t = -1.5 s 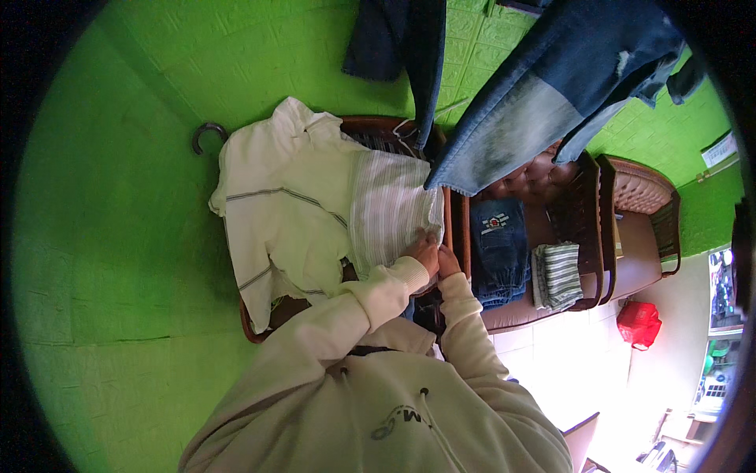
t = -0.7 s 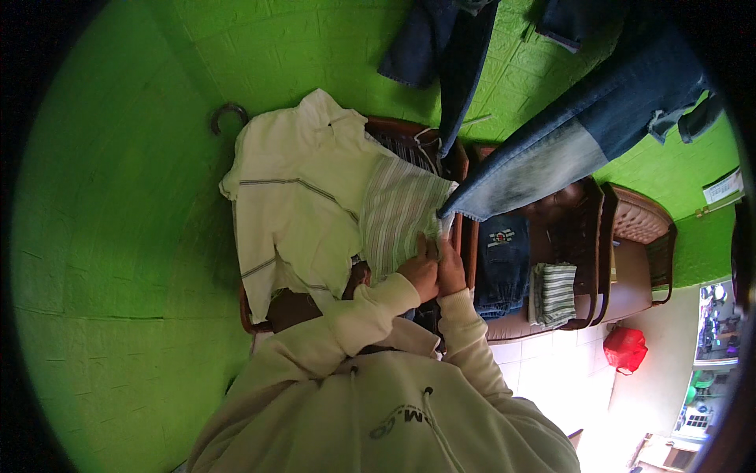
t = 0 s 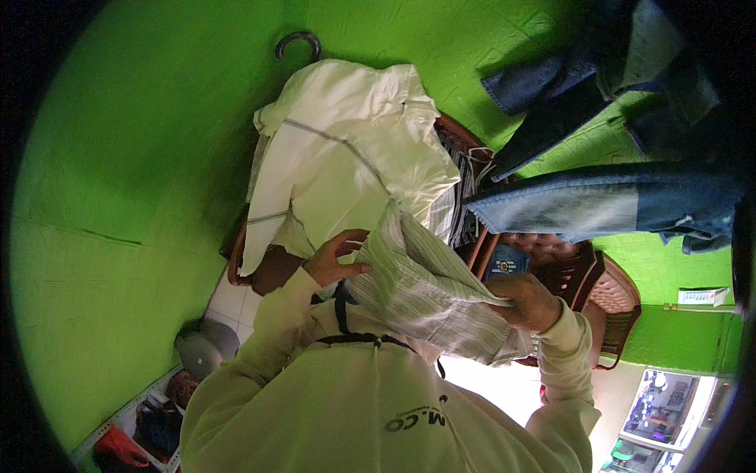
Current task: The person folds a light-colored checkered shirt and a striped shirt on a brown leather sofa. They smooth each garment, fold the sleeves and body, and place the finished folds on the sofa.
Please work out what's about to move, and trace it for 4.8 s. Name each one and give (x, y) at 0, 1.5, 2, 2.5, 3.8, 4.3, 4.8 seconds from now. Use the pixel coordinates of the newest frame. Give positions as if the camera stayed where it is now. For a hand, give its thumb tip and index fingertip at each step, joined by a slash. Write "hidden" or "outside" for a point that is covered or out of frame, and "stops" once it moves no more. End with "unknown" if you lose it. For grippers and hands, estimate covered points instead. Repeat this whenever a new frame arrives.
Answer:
light checkered shirt: (428, 293) (406, 206) (403, 212) (408, 212) (393, 206) (404, 211) (402, 208)
left hand: (368, 271)/(368, 236) (368, 191)/(359, 185) (350, 195)/(345, 193) (357, 164)/(355, 148) (364, 155)/(350, 149) (346, 213)/(328, 212) (346, 214)/(337, 208)
right hand: (487, 307)/(476, 293) (451, 228)/(476, 225) (461, 223)/(470, 226) (473, 218)/(485, 216) (438, 175)/(449, 178) (403, 213)/(420, 194) (473, 254)/(483, 258)

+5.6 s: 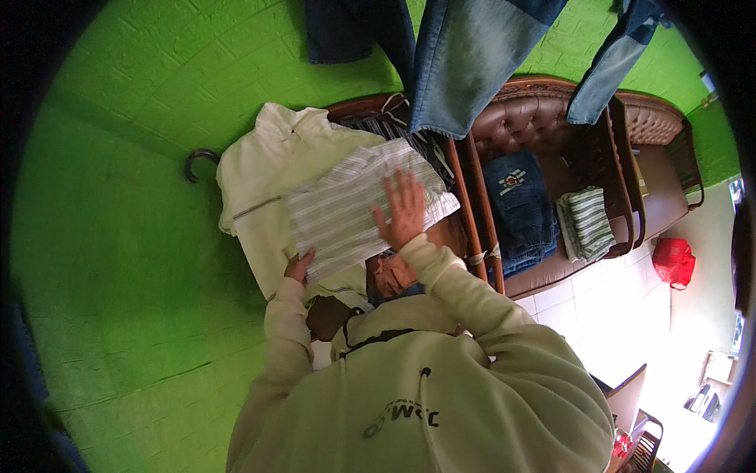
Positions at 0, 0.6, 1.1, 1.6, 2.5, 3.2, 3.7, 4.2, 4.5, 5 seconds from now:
light checkered shirt: (364, 208) (378, 199) (379, 191) (374, 190) (379, 193) (384, 200) (385, 203) (396, 198) (403, 189) (403, 179)
left hand: (312, 248)/(310, 247) (339, 214)/(331, 204) (390, 216)/(362, 193) (352, 226)/(329, 212) (395, 239)/(401, 203) (392, 205)/(392, 179) (392, 197)/(385, 168) (398, 193)/(388, 163) (393, 202)/(378, 178) (384, 272)/(385, 261)
right hand: (379, 208)/(387, 181) (361, 200)/(356, 189) (431, 177)/(388, 182) (393, 164)/(358, 175) (422, 187)/(384, 189) (420, 216)/(426, 190) (403, 215)/(418, 194) (396, 228)/(410, 199) (401, 257)/(404, 219) (407, 242)/(401, 207)

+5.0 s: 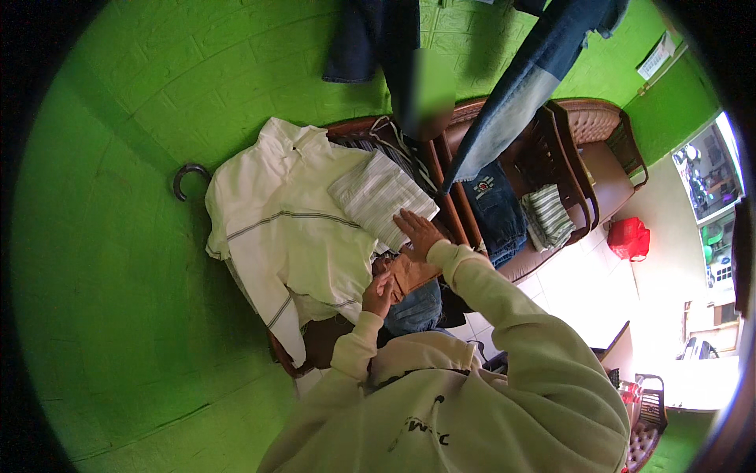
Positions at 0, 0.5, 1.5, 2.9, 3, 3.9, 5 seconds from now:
light checkered shirt: (383, 199) (382, 230) (498, 275) (548, 214) stops
cream shirt with dark trim lines: (289, 219) (289, 219) (289, 219) (289, 219) (289, 219) (297, 224) (249, 310)
white pinstriped shirt: hidden hidden (400, 222) (400, 222) (400, 222) (400, 222) (315, 214)
left hand: (389, 278)/(385, 270) (372, 251)/(379, 246) (520, 261)/(515, 264) (417, 387)/(409, 392) (415, 382)/(407, 387) (278, 306)/(266, 304) (212, 355)/(215, 348)
right hand: (405, 248)/(397, 216) (396, 283)/(390, 259) (544, 275)/(534, 270) (528, 226)/(539, 213) (521, 224)/(532, 211) (362, 247)/(371, 247) (395, 198)/(416, 185)

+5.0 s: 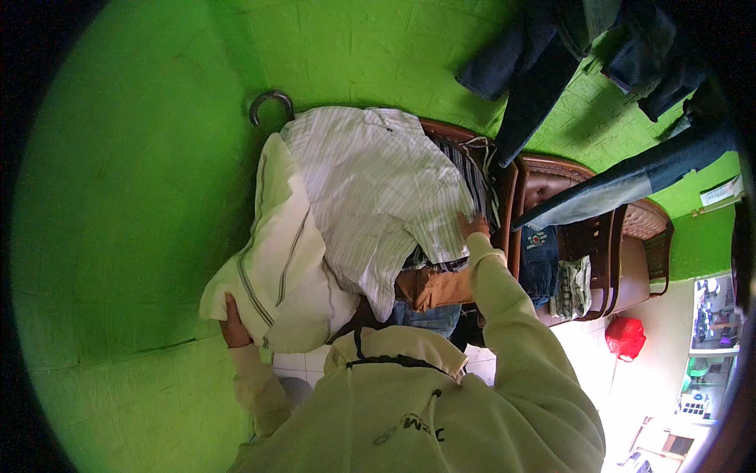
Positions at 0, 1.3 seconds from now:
cream shirt with dark trim lines: (279, 263) (362, 191)
white pinstriped shirt: (378, 195) (606, 337)
left hand: (224, 296)/(227, 287) (454, 278)/(464, 222)
right hand: (458, 214)/(480, 212) (618, 242)/(602, 229)

